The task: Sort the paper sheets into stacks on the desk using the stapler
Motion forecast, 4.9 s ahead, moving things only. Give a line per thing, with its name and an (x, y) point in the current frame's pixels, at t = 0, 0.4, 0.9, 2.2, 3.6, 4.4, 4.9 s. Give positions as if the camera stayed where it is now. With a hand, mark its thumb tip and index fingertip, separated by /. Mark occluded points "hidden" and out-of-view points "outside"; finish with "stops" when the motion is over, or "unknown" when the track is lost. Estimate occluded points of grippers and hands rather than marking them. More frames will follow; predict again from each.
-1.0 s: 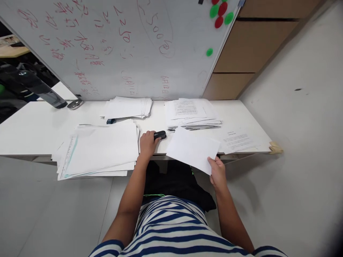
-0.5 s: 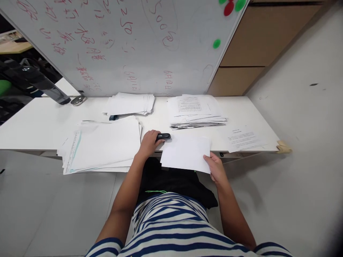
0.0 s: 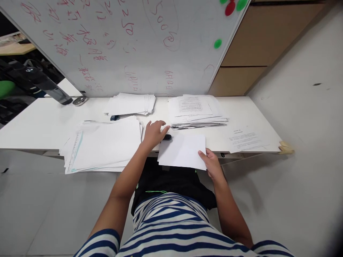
blank white paper set: (183, 151) (184, 149) (184, 150) (135, 104) (133, 103) stops
printed paper with QR code: (244, 139) (244, 139) (244, 139) (244, 139) (208, 138) (207, 136) (210, 144)
sheet with dense printed text: (193, 106) (193, 106) (193, 106) (193, 106) (196, 103) (201, 107) (203, 136)
left hand: (169, 126)/(167, 126) (174, 123)/(170, 132) (176, 124)/(171, 132) (160, 131)/(160, 134) (188, 115)/(187, 115) (191, 113)/(189, 114) (203, 151)/(202, 151)
right hand: (199, 151)/(198, 148) (201, 149)/(199, 147) (200, 147)/(199, 146) (145, 98)/(149, 92) (207, 154)/(200, 148) (205, 151)/(198, 144) (207, 159)/(211, 153)

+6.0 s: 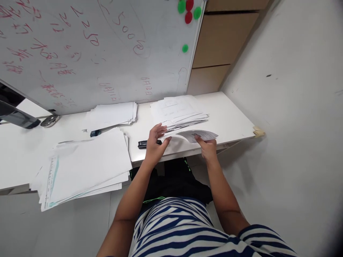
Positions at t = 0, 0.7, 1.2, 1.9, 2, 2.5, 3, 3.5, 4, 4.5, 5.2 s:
black stapler: (147, 144) (147, 144) (147, 144) (154, 145) (155, 145) (154, 143) (151, 145) (150, 147) (151, 144) (155, 144) (156, 143)
printed paper with QR code: (190, 136) (187, 138) (189, 138) (183, 153) (181, 154) (174, 154) (175, 153) (175, 152) (174, 155) (180, 150) (188, 142)
left hand: (170, 137)/(162, 124) (175, 138)/(173, 133) (173, 140)/(174, 139) (158, 146)/(153, 140) (159, 147)/(153, 139) (158, 137)/(155, 133) (164, 131)/(159, 136) (165, 132)/(160, 139) (158, 127)/(158, 132) (149, 136)/(149, 143) (149, 137)/(149, 142)
right hand: (195, 136)/(196, 134) (195, 141)/(205, 127) (197, 143)/(197, 139) (198, 156)/(198, 151) (196, 156)/(196, 152) (191, 155)/(189, 153) (192, 156)/(188, 154) (189, 154)/(185, 154) (188, 157)/(185, 155) unknown

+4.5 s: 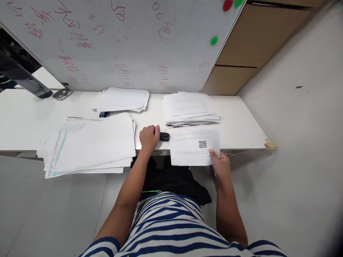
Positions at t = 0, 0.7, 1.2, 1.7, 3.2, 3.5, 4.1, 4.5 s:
printed paper with QR code: (186, 147) (197, 141) (132, 98) hidden (123, 99) stops

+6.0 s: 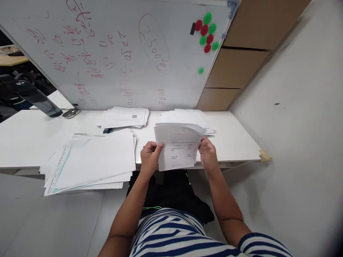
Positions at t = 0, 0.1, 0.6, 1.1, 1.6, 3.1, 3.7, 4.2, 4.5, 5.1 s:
black stapler: hidden hidden hidden (154, 148) (154, 148) (160, 149) (160, 151) (160, 151) (162, 152) (159, 150)
printed form paper set: (178, 146) (177, 145) (181, 137) (185, 151) (177, 146) (190, 164) (190, 164) (182, 160) (183, 158) (183, 157)
left hand: (162, 144)/(160, 148) (161, 144)/(159, 148) (165, 140)/(162, 140) (177, 150)/(178, 147) (169, 149)/(168, 145) (159, 152)/(158, 146) (159, 153)/(158, 147) (162, 155)/(161, 148) (166, 143)/(165, 143) (172, 138)/(168, 135)
right hand: (201, 140)/(193, 137) (196, 143)/(190, 140) (196, 145)/(192, 142) (185, 154)/(182, 150) (180, 156)/(181, 152) (204, 166)/(202, 165) (204, 165)/(202, 164) (196, 159)/(194, 157) (197, 156)/(194, 154) (198, 153)/(196, 152)

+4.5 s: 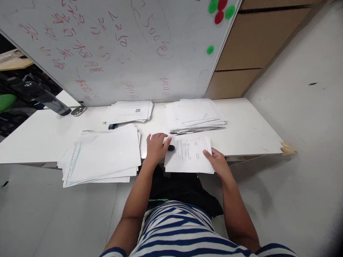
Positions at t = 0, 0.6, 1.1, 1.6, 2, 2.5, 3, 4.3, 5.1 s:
printed form paper set: (189, 153) (190, 154) (192, 154) (190, 153) (190, 153) (209, 151) (193, 143) (131, 111) (131, 111)
left hand: (170, 138)/(169, 138) (177, 132)/(172, 129) (179, 135)/(175, 132) (175, 130)/(171, 127) (165, 138)/(166, 138) (160, 140)/(161, 146) (160, 142)/(160, 147) (168, 147)/(162, 144) (168, 147)/(162, 144)
right hand: (204, 151)/(202, 148) (206, 147)/(203, 146) (206, 148)/(204, 146) (205, 148)/(203, 147) (206, 149)/(204, 149) (234, 152)/(233, 150) (212, 141)/(211, 140) (184, 121)/(187, 114) (197, 117)/(199, 108)

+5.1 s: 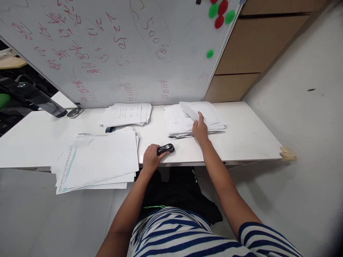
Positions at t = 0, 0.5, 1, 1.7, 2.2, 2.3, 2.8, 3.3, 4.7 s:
black stapler: (165, 149) (166, 149) (165, 147) hidden hidden hidden hidden (153, 147) (153, 147)
paper set with bold text: (194, 112) (192, 117) (193, 113) (190, 143) (196, 144) (204, 141) (257, 163) (229, 153) (183, 141)
white sheet with dark line: hidden hidden hidden (173, 150) (176, 149) (175, 146) (186, 92) (190, 114) (190, 114)
left hand: (167, 152)/(161, 149) (168, 152)/(161, 149) (167, 151)/(160, 148) (163, 148)/(158, 145) (162, 145)/(160, 152) (162, 141)/(159, 150) (195, 107)/(195, 103) (210, 145)/(207, 136) (174, 141)/(169, 134)
right hand: (196, 121)/(198, 112) (194, 126)/(190, 118) (194, 121)/(190, 113) (197, 140)/(196, 133) (199, 143)/(196, 138) (205, 143)/(203, 140) (269, 177)/(263, 173) (243, 163)/(237, 159) (193, 147)/(196, 143)

